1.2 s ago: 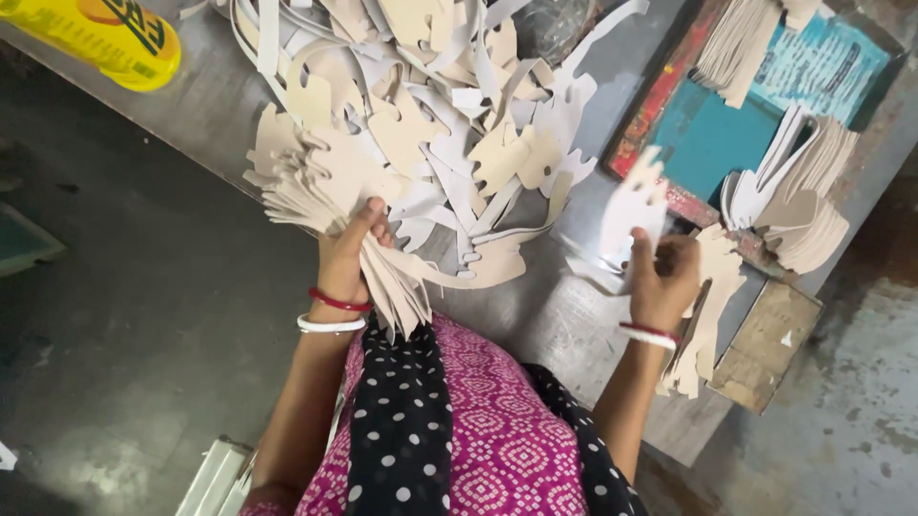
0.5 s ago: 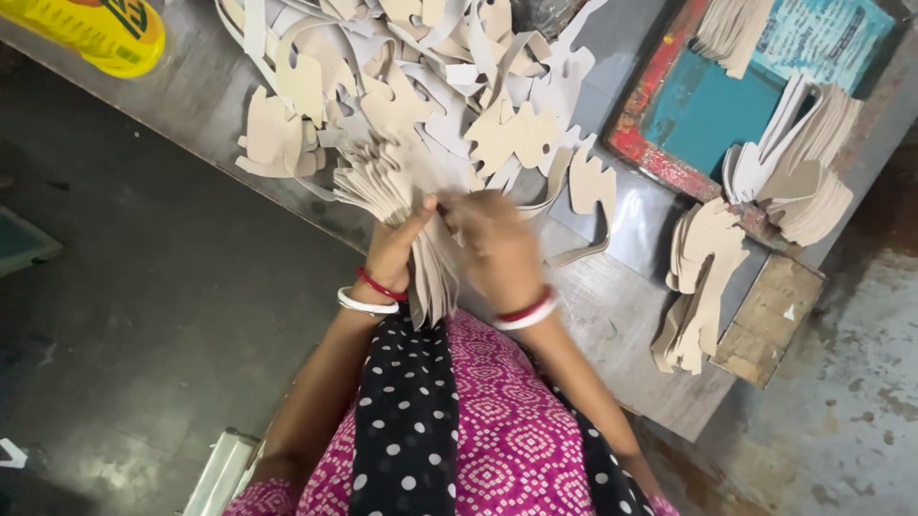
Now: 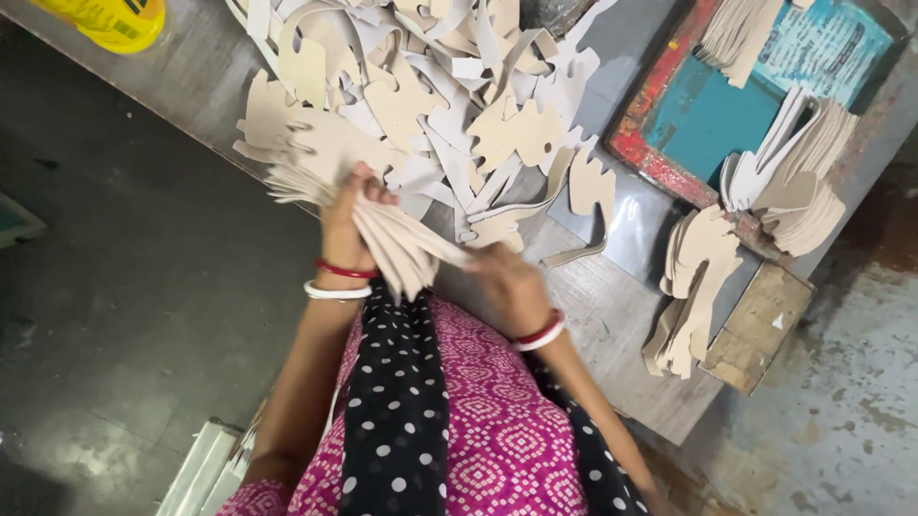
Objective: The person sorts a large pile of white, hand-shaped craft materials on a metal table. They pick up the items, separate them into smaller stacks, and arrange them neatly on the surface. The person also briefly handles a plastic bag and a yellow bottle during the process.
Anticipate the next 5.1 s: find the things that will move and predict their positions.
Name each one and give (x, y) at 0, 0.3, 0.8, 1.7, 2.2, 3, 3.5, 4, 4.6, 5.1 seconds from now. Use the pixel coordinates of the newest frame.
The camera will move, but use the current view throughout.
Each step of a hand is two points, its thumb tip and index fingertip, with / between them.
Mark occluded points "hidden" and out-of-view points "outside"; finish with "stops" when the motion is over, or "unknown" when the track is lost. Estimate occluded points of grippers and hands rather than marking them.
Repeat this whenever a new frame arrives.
bundle of beige cutouts: (344, 183) (333, 175) (374, 184) (402, 186) (397, 196) (411, 200) (415, 202) (417, 201) (350, 175) (325, 169)
beige cutout with long tail: (591, 186) (597, 183) (585, 184) (707, 233) (706, 231) (706, 231) hidden hidden hidden hidden
white and beige cutout with long tail: hidden hidden hidden (592, 182) (587, 178) (655, 130) (676, 228) stops
beige cutout with long tail: (495, 229) (495, 229) (495, 229) (495, 229) (495, 229) (495, 229) (495, 229) (495, 229) (495, 229) (513, 179)
left hand: (361, 174)/(369, 179) (371, 186)/(360, 174) (415, 212)/(413, 198) (442, 216)/(441, 207) (438, 226)/(434, 207) (449, 227)/(451, 217) (447, 223)/(455, 214) (435, 220)/(446, 206) (383, 182)/(391, 177) (358, 183)/(360, 181)
right hand: (490, 261)/(477, 247) (610, 212)/(619, 209) (598, 210)/(610, 212) (708, 262)/(734, 275) (589, 205)/(613, 205) (668, 179)/(649, 179) (547, 192)/(545, 180) (455, 253)/(436, 221) (459, 269)/(445, 247) (553, 207)/(560, 196)

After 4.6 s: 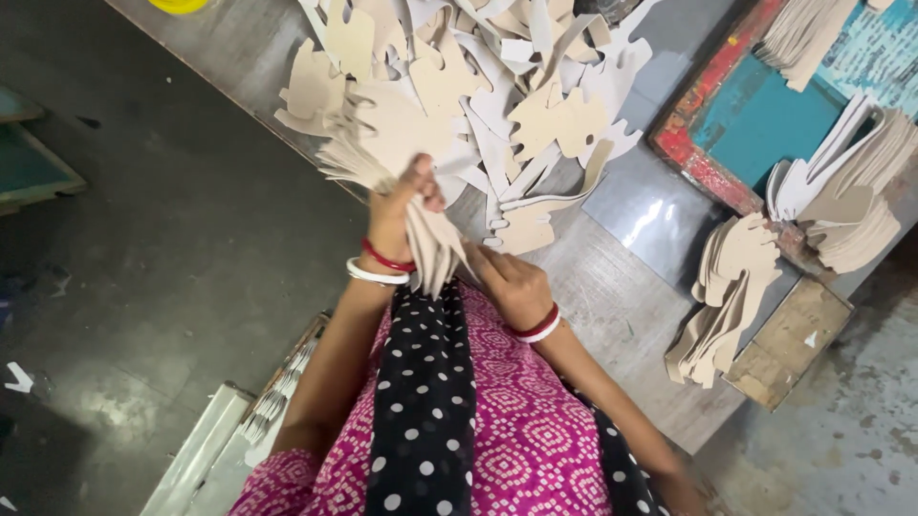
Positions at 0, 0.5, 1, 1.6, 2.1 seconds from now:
bundle of beige cutouts: (390, 161) (366, 153) (409, 168) (409, 164) (423, 176)
beige cutout with long tail: (524, 229) (554, 174) (607, 180) (750, 153) (733, 190)
left hand: (423, 169)/(430, 165) (398, 169)/(399, 167) (442, 187)/(441, 181) (446, 186)/(444, 181) (457, 200)/(451, 189)
right hand: (491, 262)/(479, 239) (593, 204)/(601, 194) (611, 212)/(631, 215) (736, 205)/(754, 211) (644, 207)/(664, 209)

